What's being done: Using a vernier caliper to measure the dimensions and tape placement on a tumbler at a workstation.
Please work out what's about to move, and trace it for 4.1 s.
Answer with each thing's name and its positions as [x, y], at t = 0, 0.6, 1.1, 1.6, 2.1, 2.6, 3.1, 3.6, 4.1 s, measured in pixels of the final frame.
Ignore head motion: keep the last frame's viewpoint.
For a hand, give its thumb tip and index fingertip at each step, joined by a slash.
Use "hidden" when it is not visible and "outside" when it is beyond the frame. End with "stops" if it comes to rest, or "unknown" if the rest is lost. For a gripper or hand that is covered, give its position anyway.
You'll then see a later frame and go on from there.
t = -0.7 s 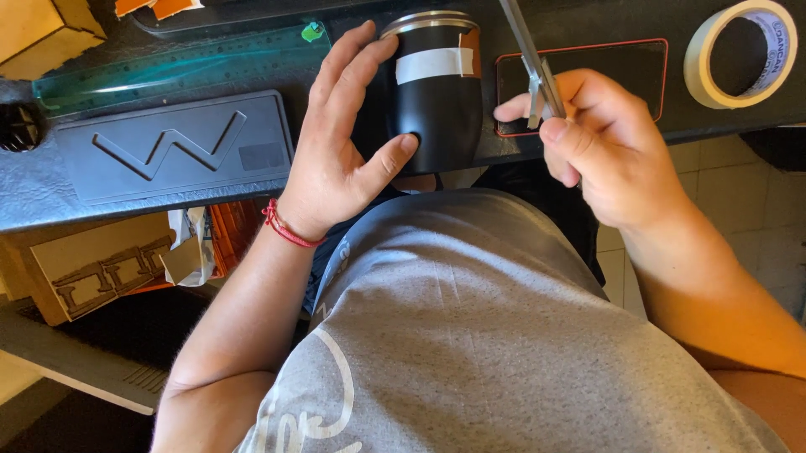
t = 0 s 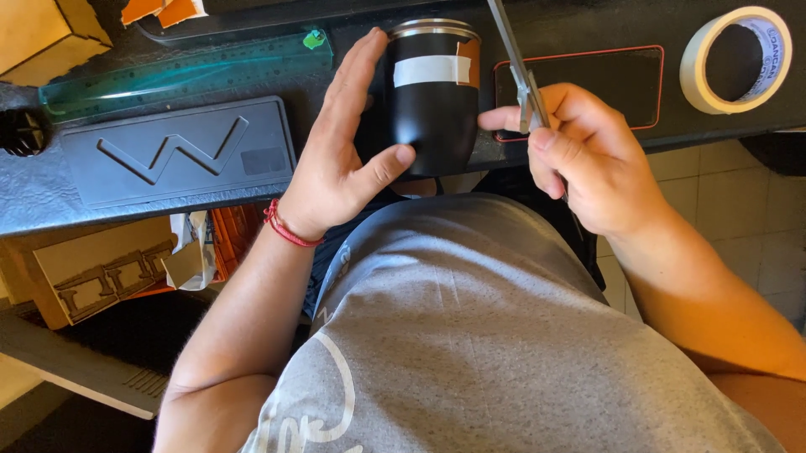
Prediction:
black steel tumbler with tape: [433, 98] [439, 100] [437, 100] [443, 115] [430, 83] [439, 90] [436, 101] [423, 96] [423, 96]
metal vernier caliper: [525, 86] [545, 53] [541, 53] [548, 66] [580, 70] [616, 84] [664, 117] [643, 118] [562, 150]
left hand: [408, 149]/[378, 44] [432, 162]/[385, 32] [429, 165]/[383, 33] [434, 194]/[384, 50] [429, 156]/[377, 78] [456, 155]/[434, 42] [457, 148]/[504, 55] [424, 165]/[465, 48] [409, 177]/[371, 58]
right hand: [537, 133]/[525, 127] [541, 51]/[530, 56] [537, 52]/[525, 58] [544, 74]/[533, 75] [572, 106]/[550, 86] [618, 120]/[586, 106] [661, 154]/[638, 139] [641, 176]/[629, 157] [572, 229]/[576, 200]

